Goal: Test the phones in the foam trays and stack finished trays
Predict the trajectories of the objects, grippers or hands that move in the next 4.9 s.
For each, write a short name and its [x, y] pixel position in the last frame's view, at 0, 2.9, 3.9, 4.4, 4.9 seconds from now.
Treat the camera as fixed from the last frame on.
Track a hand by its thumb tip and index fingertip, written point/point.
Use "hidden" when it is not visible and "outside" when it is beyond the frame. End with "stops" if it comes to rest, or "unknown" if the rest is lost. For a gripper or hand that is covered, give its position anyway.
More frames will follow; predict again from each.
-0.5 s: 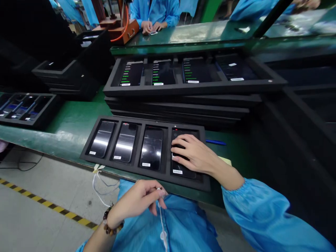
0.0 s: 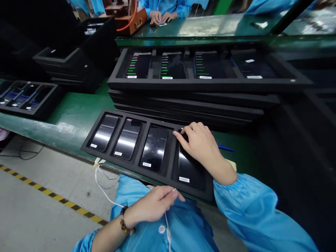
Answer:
black smartphone with white label: [191, 162] [176, 175] [182, 172] stops
black smartphone with white label: [155, 148] [155, 148] [159, 160] [156, 159] [155, 157]
white charging cable: [108, 197] [163, 215] stops
white charging cable: [107, 179] [54, 198] [121, 180] [123, 182] [111, 188]
left hand: [182, 191]/[184, 205] [21, 198]/[33, 192] [150, 178]/[157, 181] [145, 179]/[152, 184] unknown
right hand: [175, 133]/[181, 135] [168, 145]/[168, 141] [133, 153]/[148, 155] [132, 150]/[146, 154] [136, 149]/[143, 156]

